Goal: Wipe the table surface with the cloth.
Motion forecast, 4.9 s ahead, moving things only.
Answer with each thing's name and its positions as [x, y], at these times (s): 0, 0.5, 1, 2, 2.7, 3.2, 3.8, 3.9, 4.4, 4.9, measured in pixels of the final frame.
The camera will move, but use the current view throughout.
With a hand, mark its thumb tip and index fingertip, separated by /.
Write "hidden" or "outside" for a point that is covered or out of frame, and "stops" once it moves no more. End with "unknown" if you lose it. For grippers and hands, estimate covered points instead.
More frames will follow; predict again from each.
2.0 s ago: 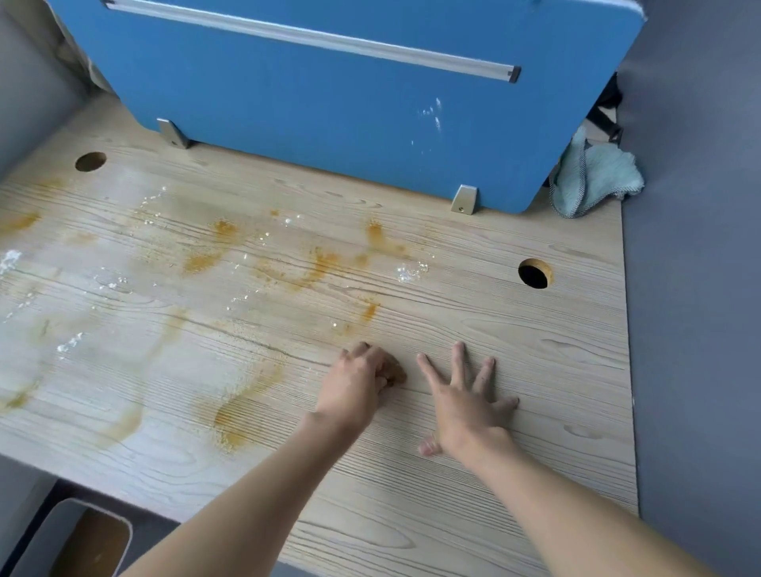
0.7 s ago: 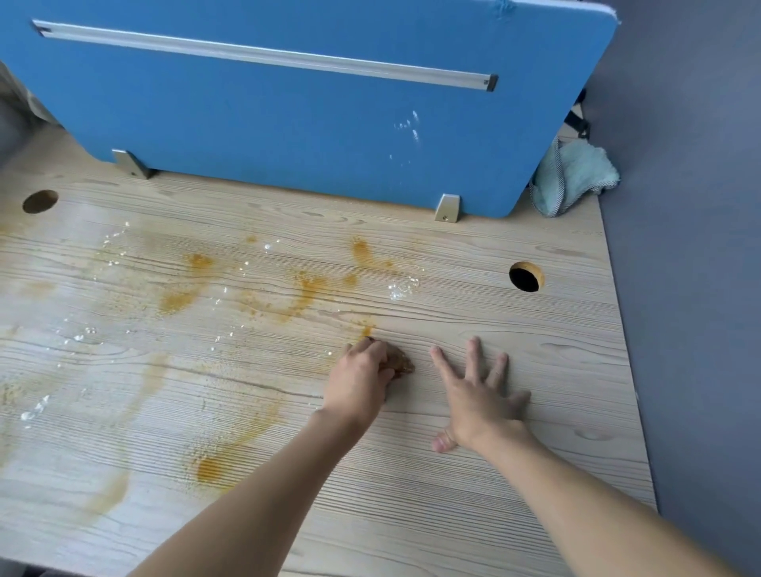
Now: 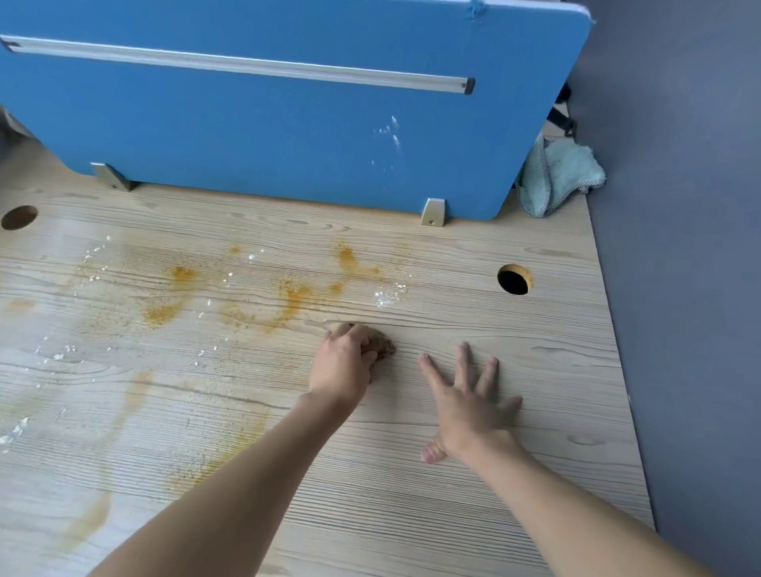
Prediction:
small brown cloth: [377, 346] [389, 346] [392, 337] [404, 323] [403, 304] [411, 302] [404, 283] [411, 292] [406, 270] [420, 271]
left hand: [368, 351]/[367, 341] [379, 351]/[377, 340] [384, 343]/[379, 339] [395, 330]/[391, 325] [396, 311]/[393, 306] [404, 308]/[400, 303] [396, 288]/[390, 283] [406, 299]/[400, 295] [399, 275]/[393, 271] [415, 278]/[409, 276]
right hand: [421, 458]/[424, 351] [430, 412]/[449, 319] [430, 415]/[448, 316] [438, 399]/[440, 304] [437, 399]/[440, 305] [435, 378]/[441, 290] [434, 364]/[438, 287] [432, 354]/[440, 278] stops

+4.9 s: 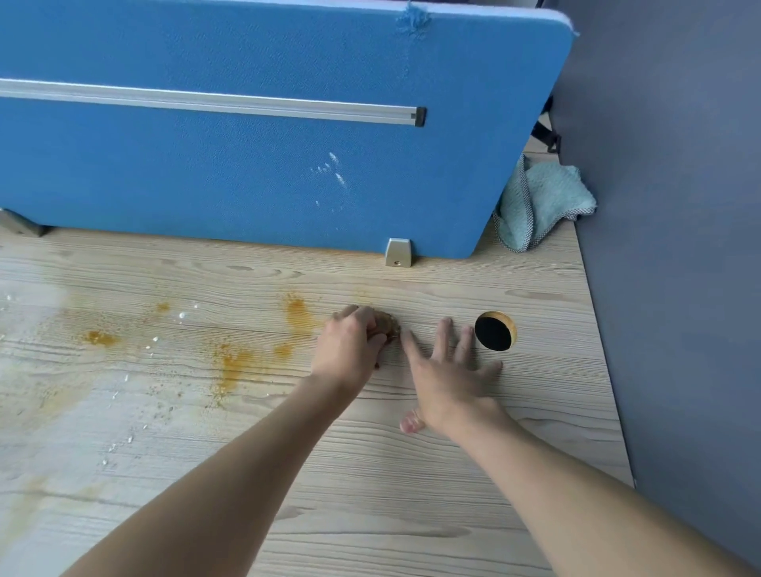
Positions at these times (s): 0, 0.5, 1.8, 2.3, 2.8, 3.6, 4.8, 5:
small brown cloth: [383, 326] [367, 295] [346, 263] [350, 292] [326, 284] [327, 329] [311, 357] [302, 354]
left hand: [378, 335]/[370, 332] [362, 299]/[352, 295] [335, 263]/[331, 262] [339, 297]/[337, 287] [317, 291]/[313, 284] [319, 341]/[314, 338] [301, 369]/[296, 366] [294, 363]/[292, 365]
right hand: [403, 427]/[408, 327] [402, 428]/[415, 325] [402, 428]/[415, 323] [374, 422]/[384, 320] [377, 421]/[384, 319] [378, 419]/[368, 321] [352, 457]/[344, 352] [353, 467]/[343, 361]

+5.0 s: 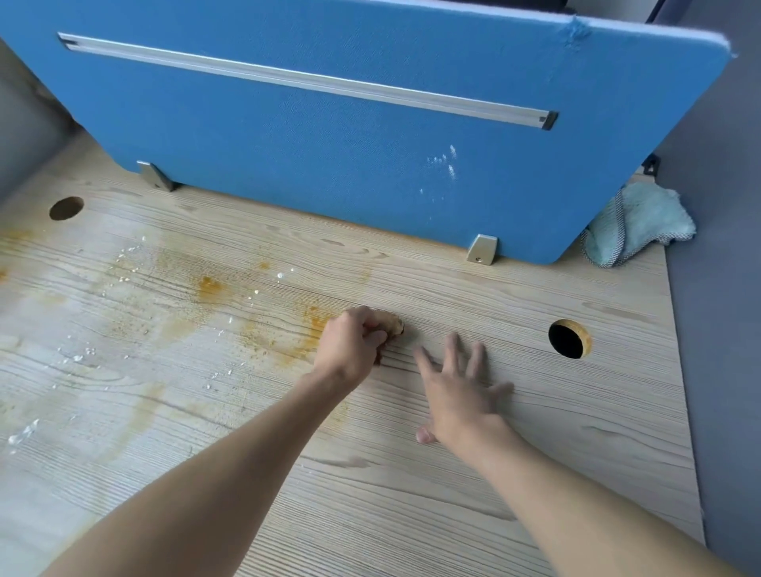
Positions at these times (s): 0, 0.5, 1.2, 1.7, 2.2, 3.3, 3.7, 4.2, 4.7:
small brown cloth: [385, 326] [373, 333] [357, 350] [371, 336] [366, 334] [375, 354] [398, 383] [394, 402] [373, 349]
left hand: [377, 333]/[375, 334] [359, 315]/[376, 325] [344, 336]/[362, 347] [356, 343]/[380, 328] [375, 376]/[381, 344] [309, 394]/[294, 404] [326, 416]/[314, 393] [374, 386]/[379, 394] [389, 377]/[393, 339]
right hand: [417, 437]/[418, 340] [401, 328]/[406, 314] [382, 339]/[358, 336] [364, 357]/[370, 322] [382, 350]/[374, 373] [456, 344]/[428, 340] [433, 377]/[434, 358] [422, 388]/[413, 387] [396, 461]/[420, 371]

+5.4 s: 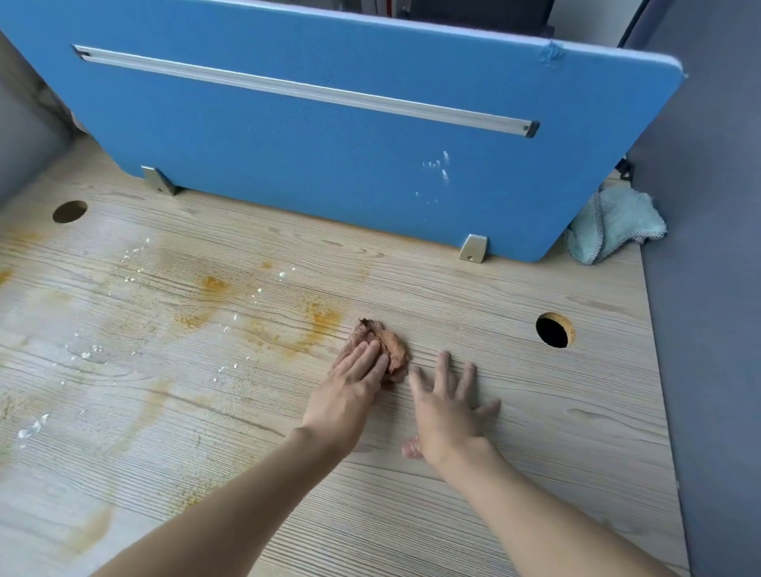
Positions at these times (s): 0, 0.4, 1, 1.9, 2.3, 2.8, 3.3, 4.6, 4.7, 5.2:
small brown cloth: [379, 351] [371, 359] [371, 385] [349, 415] [341, 426] [336, 443] [325, 462] [302, 542] [283, 522] outside
left hand: [362, 382]/[384, 340] [337, 393]/[376, 342] [345, 428]/[375, 372] [333, 455]/[353, 407] [309, 467]/[344, 410] [326, 489]/[344, 431] [303, 501]/[324, 449] outside/[306, 529] [267, 560]/[287, 508] outside/[278, 562]
right hand: [405, 448]/[413, 362] [405, 448]/[413, 365] [405, 486]/[406, 386] [392, 518]/[393, 403] [393, 516]/[392, 404] outside/[376, 456] outside/[374, 455] outside/[360, 494] outside/[359, 492] outside/[317, 522]

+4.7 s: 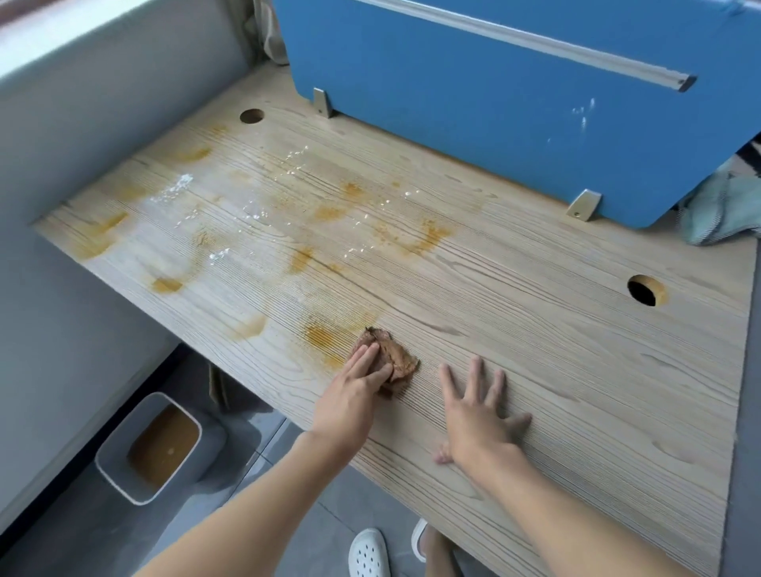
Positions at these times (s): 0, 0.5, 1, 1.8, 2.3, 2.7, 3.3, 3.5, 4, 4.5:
small brown cloth: [385, 360] [369, 392] [357, 395] [331, 378] [340, 343] [357, 326] [346, 282] [351, 320] [361, 313] [367, 306]
left hand: [368, 381]/[391, 351] [361, 417]/[378, 383] [365, 422]/[364, 388] [323, 395]/[339, 360] [345, 369]/[356, 327] [361, 342]/[376, 315] [331, 302]/[329, 299] [363, 347]/[358, 339] [368, 329]/[370, 318] [367, 327]/[380, 298]
right hand: [431, 454]/[445, 359] [400, 468]/[409, 370] [380, 459]/[391, 361] [372, 455]/[385, 354] [375, 457]/[385, 356] [375, 457]/[386, 354] [374, 456]/[385, 354] [374, 456]/[384, 354] [372, 459]/[382, 356] [392, 382]/[418, 303]

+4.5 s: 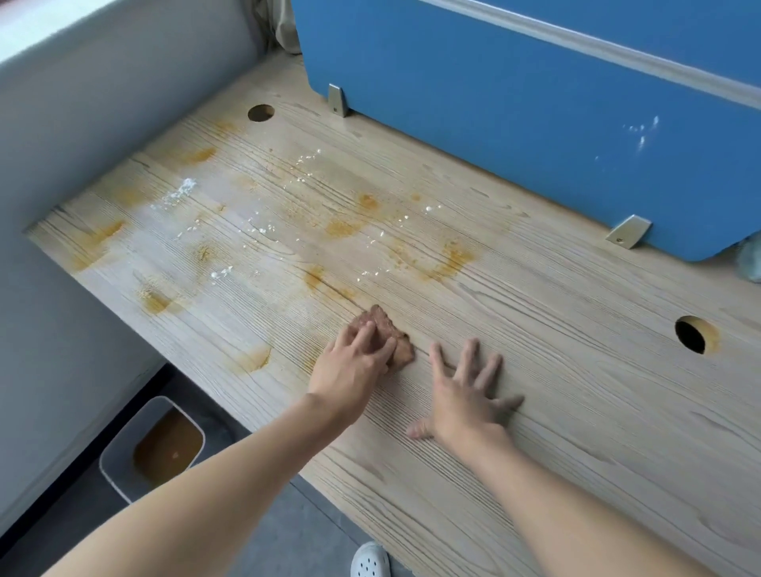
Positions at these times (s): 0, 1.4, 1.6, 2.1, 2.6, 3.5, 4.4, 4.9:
small brown cloth: [380, 339] [401, 306] [398, 291] [420, 300] [426, 277] [454, 276] [459, 239] [474, 241]
left hand: [380, 364]/[395, 330] [410, 334]/[421, 299] [407, 314]/[415, 279] [428, 324]/[441, 290] [433, 297]/[445, 266] [461, 298]/[476, 265] [465, 255]/[478, 228] [481, 260]/[497, 232]
right hand: [406, 428]/[436, 337] [422, 394]/[467, 315] [421, 394]/[466, 315] [429, 383]/[472, 313] [447, 367]/[498, 303] [458, 348]/[508, 283] [484, 327]/[529, 265] [485, 327]/[529, 264]

